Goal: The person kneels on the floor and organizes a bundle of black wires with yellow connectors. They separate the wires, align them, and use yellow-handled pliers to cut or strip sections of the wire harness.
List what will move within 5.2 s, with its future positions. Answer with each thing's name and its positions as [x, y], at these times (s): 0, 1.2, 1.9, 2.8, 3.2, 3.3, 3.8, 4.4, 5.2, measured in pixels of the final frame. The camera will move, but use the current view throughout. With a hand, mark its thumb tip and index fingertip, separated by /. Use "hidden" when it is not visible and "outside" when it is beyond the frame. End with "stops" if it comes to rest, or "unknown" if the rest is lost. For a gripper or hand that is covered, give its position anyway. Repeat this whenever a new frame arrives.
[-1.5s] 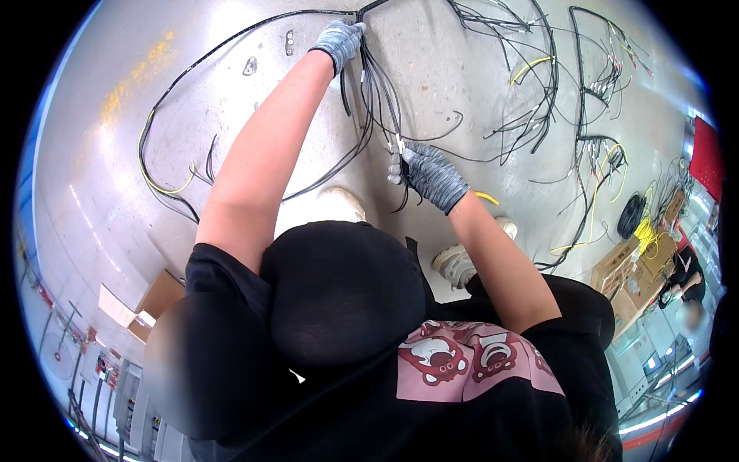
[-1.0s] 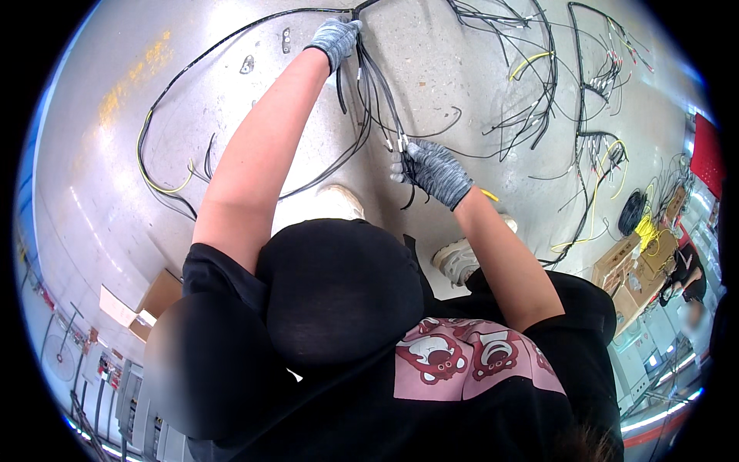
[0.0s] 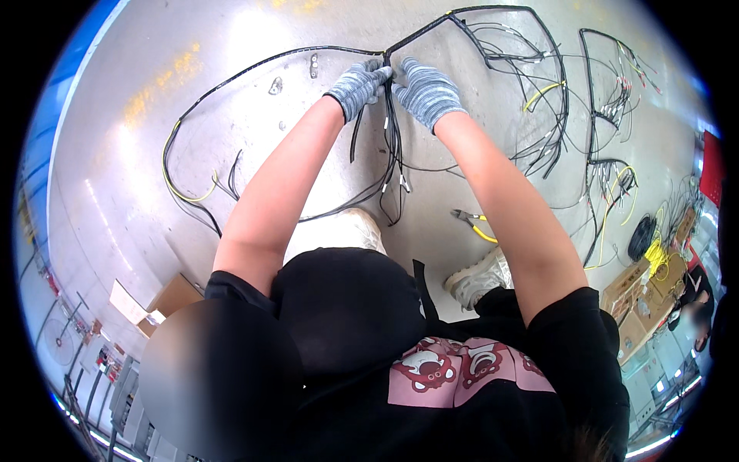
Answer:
left hand: [393, 71]/[392, 75] [399, 84]/[402, 80] [393, 78]/[398, 68] [393, 63]/[390, 65] [387, 94]/[379, 91] [395, 104]/[387, 100] [400, 94]/[401, 83] [396, 94]/[404, 87] [399, 77]/[396, 79]
right hand: [401, 83]/[407, 76] [395, 88]/[395, 93] [404, 75]/[400, 79] [396, 88]/[387, 95] [391, 85]/[389, 99] [393, 81]/[391, 96] [402, 88]/[397, 92] [399, 89]/[396, 97] [413, 176]/[412, 176]

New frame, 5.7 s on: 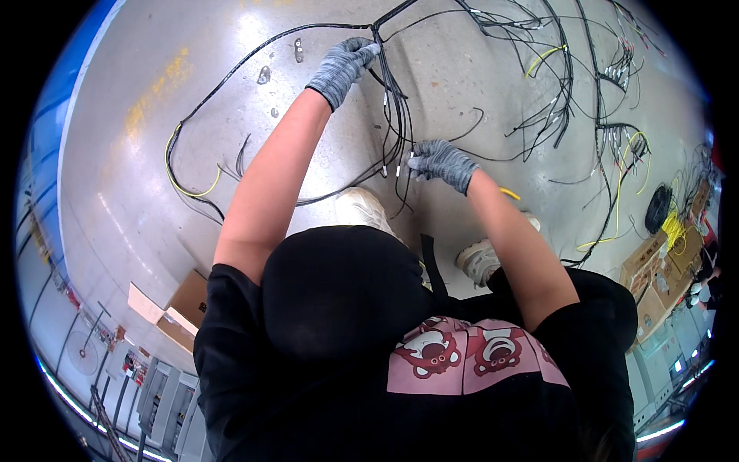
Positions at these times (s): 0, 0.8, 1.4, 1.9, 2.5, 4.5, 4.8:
right hand: [409, 161]/[405, 160] [427, 164]/[419, 163] [406, 105]/[414, 93] [394, 57]/[393, 50] [395, 47]/[395, 57] [400, 149]/[405, 147] [433, 134]/[430, 139]

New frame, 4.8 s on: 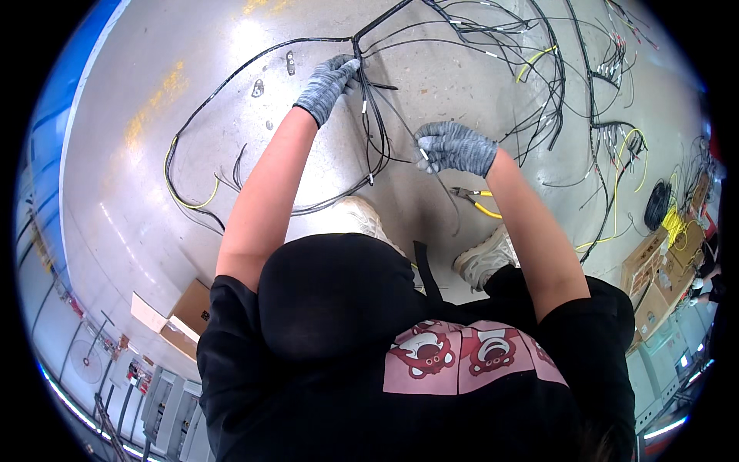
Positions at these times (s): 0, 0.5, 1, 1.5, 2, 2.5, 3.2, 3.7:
black branching wire harness: [359, 58] [359, 57] [361, 58] [368, 59] [358, 61] [350, 70] [358, 66] [368, 55]
left hand: [359, 62]/[367, 65] [357, 62]/[366, 64] [359, 64]/[368, 67] [373, 73]/[376, 68] [367, 76]/[368, 71] [357, 85]/[344, 89] [360, 84]/[366, 77] [370, 74]/[373, 73]
right hand: [423, 142]/[420, 147] [431, 157]/[424, 144] [430, 135]/[414, 125] [378, 81]/[377, 72] [365, 81]/[368, 78] [352, 79]/[359, 90] [370, 83]/[372, 87] [392, 90]/[392, 88]

